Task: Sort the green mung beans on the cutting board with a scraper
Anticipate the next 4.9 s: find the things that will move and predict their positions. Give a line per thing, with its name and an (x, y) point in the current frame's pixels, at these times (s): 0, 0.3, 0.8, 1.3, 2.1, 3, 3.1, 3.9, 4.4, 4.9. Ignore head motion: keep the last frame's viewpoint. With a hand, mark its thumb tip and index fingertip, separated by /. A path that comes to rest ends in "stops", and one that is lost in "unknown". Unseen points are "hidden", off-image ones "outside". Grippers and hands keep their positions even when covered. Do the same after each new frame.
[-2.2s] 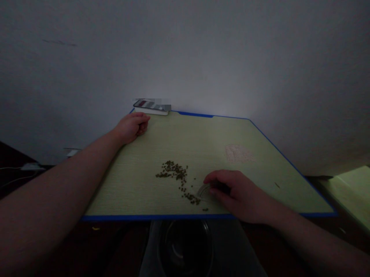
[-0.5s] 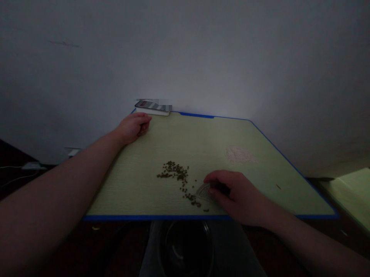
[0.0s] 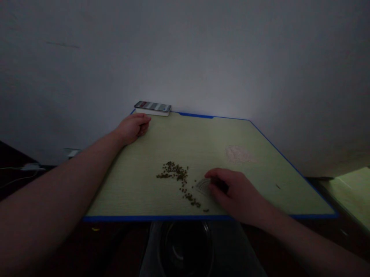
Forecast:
clear plastic protractor scraper: (204, 185) (211, 183) (224, 160) (195, 177) (204, 191) (201, 193) (204, 187) (220, 163) (197, 188) (197, 188)
right hand: (213, 184)/(205, 179) (218, 182)/(212, 178) (228, 160)/(224, 155) (204, 173)/(193, 171) (213, 187)/(203, 185) (211, 190)/(202, 187) (214, 185)/(205, 181) (224, 165)/(219, 160) (207, 186)/(198, 183) (207, 187)/(198, 182)

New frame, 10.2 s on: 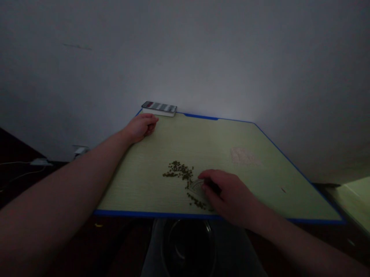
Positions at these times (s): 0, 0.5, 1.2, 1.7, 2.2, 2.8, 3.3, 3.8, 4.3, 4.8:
clear plastic protractor scraper: (197, 187) (203, 184) (213, 174) (212, 174) (206, 177) (224, 169) (207, 173) (228, 155) (200, 166) (204, 173)
right hand: (208, 186)/(199, 181) (213, 184)/(205, 179) (220, 176)/(213, 171) (221, 173)/(217, 170) (216, 177)/(211, 173) (229, 169)/(227, 167) (215, 172)/(210, 169) (231, 155)/(228, 153) (203, 163)/(196, 161) (210, 172)/(204, 169)

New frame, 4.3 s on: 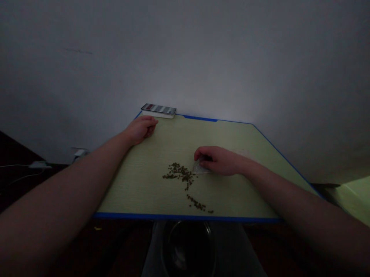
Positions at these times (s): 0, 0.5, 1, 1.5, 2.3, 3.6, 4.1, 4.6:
clear plastic protractor scraper: (199, 168) (204, 174) (200, 179) (198, 178) (201, 173) (200, 176) (198, 181) (201, 177)
right hand: (203, 164)/(196, 162) (209, 173)/(203, 170) (206, 176)/(200, 174) (207, 176)/(200, 174) (207, 172)/(201, 169) (206, 173)/(199, 171) (206, 180)/(198, 178) (209, 174)/(203, 172)

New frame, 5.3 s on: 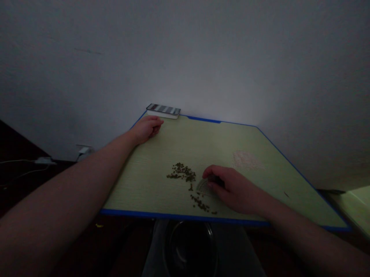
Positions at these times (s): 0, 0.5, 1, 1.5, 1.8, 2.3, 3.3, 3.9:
clear plastic protractor scraper: (203, 186) (203, 183) (203, 181) (220, 175) (223, 176) (215, 178) (206, 173) (199, 184)
right hand: (213, 185)/(205, 183) (211, 182)/(205, 178) (209, 181)/(205, 177) (227, 174)/(223, 170) (231, 175)/(227, 171) (222, 177)/(218, 173) (213, 172)/(208, 169) (208, 184)/(201, 180)

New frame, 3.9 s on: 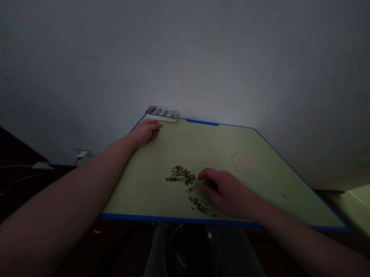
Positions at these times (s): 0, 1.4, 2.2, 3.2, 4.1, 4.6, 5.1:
clear plastic protractor scraper: (198, 187) (215, 172) (208, 177) (204, 161) (217, 168) (226, 176) (194, 185)
right hand: (206, 187)/(200, 183) (222, 170)/(217, 167) (215, 174)/(210, 171) (207, 160)/(206, 157) (218, 162)/(216, 159) (224, 169)/(217, 167) (196, 180)/(186, 181)

